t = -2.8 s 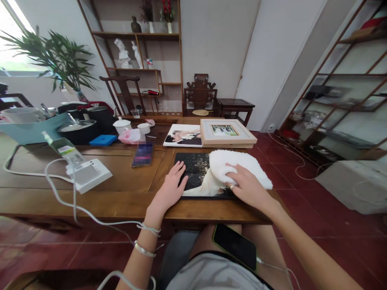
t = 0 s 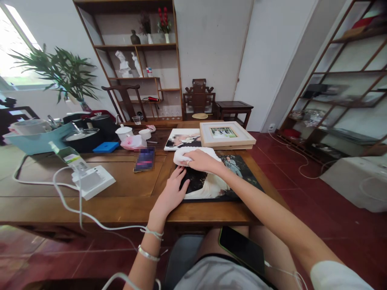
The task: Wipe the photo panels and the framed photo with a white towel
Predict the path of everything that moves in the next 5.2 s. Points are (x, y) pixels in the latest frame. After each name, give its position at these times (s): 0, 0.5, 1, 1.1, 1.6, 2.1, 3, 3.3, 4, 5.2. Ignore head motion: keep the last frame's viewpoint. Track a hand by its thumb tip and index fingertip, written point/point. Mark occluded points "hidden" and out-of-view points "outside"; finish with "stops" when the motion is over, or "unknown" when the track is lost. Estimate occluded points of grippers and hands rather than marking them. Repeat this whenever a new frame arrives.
white towel: (195, 156) (236, 158) (243, 173) (239, 166) (243, 171) (236, 161) (238, 161) (248, 178) (241, 162) (221, 176)
right hand: (188, 162)/(185, 164) (229, 164)/(231, 169) (241, 187)/(241, 192) (236, 177)/(237, 182) (240, 185)/(235, 187) (230, 175)/(226, 174) (234, 174)/(226, 173) (249, 199)/(239, 199) (234, 173)/(225, 172) (215, 193)/(207, 192)

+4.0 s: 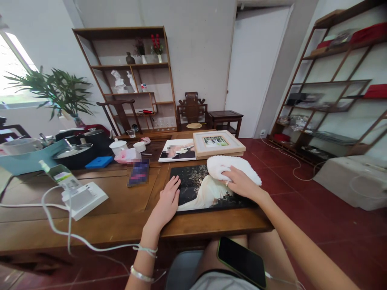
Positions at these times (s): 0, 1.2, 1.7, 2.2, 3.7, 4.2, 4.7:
white towel: (232, 170) (213, 185) (217, 184) (225, 187) (217, 180) (246, 174) (238, 176)
right hand: (227, 181)/(219, 180) (209, 203)/(202, 203) (206, 199)/(198, 194) (221, 202)/(216, 201) (214, 194)/(211, 199) (243, 186)/(234, 183) (240, 190)/(236, 195)

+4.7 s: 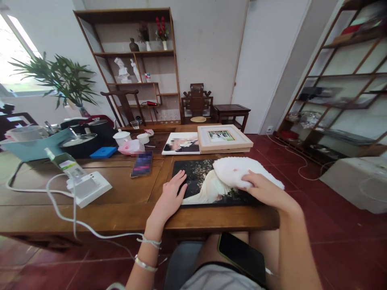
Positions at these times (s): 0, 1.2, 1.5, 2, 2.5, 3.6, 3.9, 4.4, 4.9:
white towel: (244, 172) (233, 190) (228, 171) (228, 180) (221, 168) (218, 183) (212, 163) (223, 191) (236, 163)
right hand: (246, 187)/(241, 191) (242, 216)/(224, 216) (229, 188)/(215, 187) (222, 202)/(214, 202) (215, 188)/(208, 186) (215, 206)/(206, 201) (207, 178)/(199, 175) (226, 219)/(216, 222) (228, 173)/(221, 171)

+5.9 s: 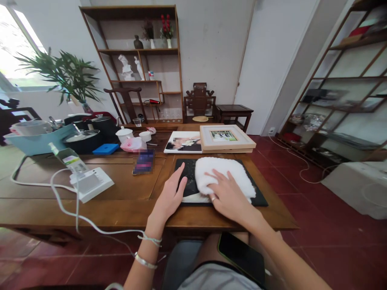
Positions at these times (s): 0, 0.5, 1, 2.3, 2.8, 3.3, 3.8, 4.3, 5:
white towel: (223, 177) (223, 194) (200, 161) (237, 166) (247, 183) (241, 174) (248, 185) (232, 174) (227, 188)
left hand: (186, 180)/(187, 166) (189, 183)/(191, 172) (189, 185)/(193, 178) stops
right hand: (218, 192)/(209, 187) (233, 223)/(221, 226) (194, 169)/(188, 171) (237, 177)/(234, 181) (251, 207)/(245, 210) (239, 187)/(230, 186) (251, 209)/(243, 211) (229, 190)/(220, 189) (225, 208)/(216, 209)

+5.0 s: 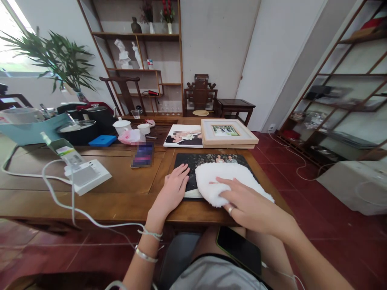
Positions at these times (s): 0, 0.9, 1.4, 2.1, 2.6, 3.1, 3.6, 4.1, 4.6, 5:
white towel: (229, 183) (223, 182) (212, 166) (252, 176) (216, 190) (229, 162) (196, 155) (243, 161) (243, 179) (238, 158)
right hand: (227, 203)/(217, 204) (220, 207)/(209, 206) (202, 182)/(194, 178) (242, 192)/(233, 192) (225, 222)/(213, 228) (222, 171)/(217, 174) (190, 164)/(185, 165) (239, 170)/(233, 172) (245, 200)/(237, 204) (238, 171)/(231, 170)

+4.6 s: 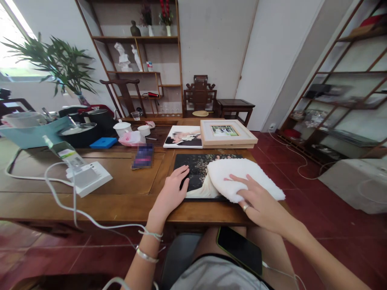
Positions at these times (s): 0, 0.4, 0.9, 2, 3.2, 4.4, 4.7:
white towel: (242, 179) (237, 158) (248, 191) (252, 190) (227, 161) (221, 165) (225, 188)
right hand: (244, 199)/(237, 204) (237, 171)/(231, 171) (258, 219)/(252, 226) (256, 216)/(246, 218) (226, 173)/(217, 175) (216, 180)/(207, 177) (224, 215)/(213, 217)

